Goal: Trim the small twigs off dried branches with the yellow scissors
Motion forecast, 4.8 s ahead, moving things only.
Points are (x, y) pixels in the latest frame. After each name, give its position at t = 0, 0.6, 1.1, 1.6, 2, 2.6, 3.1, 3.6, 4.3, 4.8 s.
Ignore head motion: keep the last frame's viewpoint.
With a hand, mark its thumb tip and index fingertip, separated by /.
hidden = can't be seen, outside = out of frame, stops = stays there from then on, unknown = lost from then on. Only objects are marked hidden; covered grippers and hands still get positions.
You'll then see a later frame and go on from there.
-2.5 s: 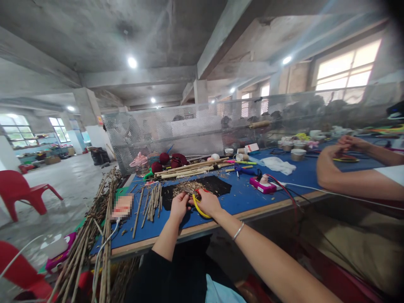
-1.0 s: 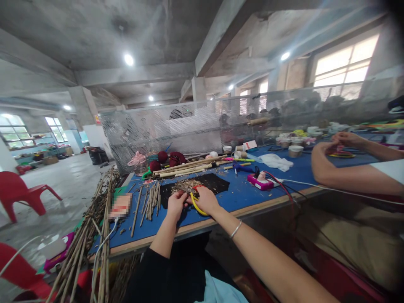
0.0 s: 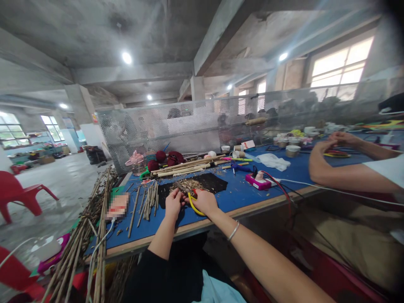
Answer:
yellow and red scissors: (191, 199) (191, 199) (192, 199) (191, 200) (191, 200) (198, 174) (207, 181) (212, 180) (208, 182) (193, 195)
short dried twig: (182, 195) (184, 196) (184, 196) (184, 195) (184, 195) hidden hidden hidden (180, 186) (184, 192)
left hand: (183, 191)/(182, 188) (186, 193)/(186, 192) (186, 194)/(187, 190) (186, 193)/(186, 193) (185, 193)/(186, 194) (179, 189)/(179, 191) (183, 198)/(178, 199) (181, 202)/(181, 201) (183, 188)/(185, 186) (184, 189)/(187, 188)
right hand: (187, 198)/(195, 196) (187, 199)/(195, 193) (186, 198)/(194, 194) (186, 199)/(194, 196) (186, 199)/(194, 197) (195, 168)/(191, 186) (204, 182)/(208, 180) (207, 177)/(211, 180) (204, 183)/(208, 180) (188, 198)/(191, 188)

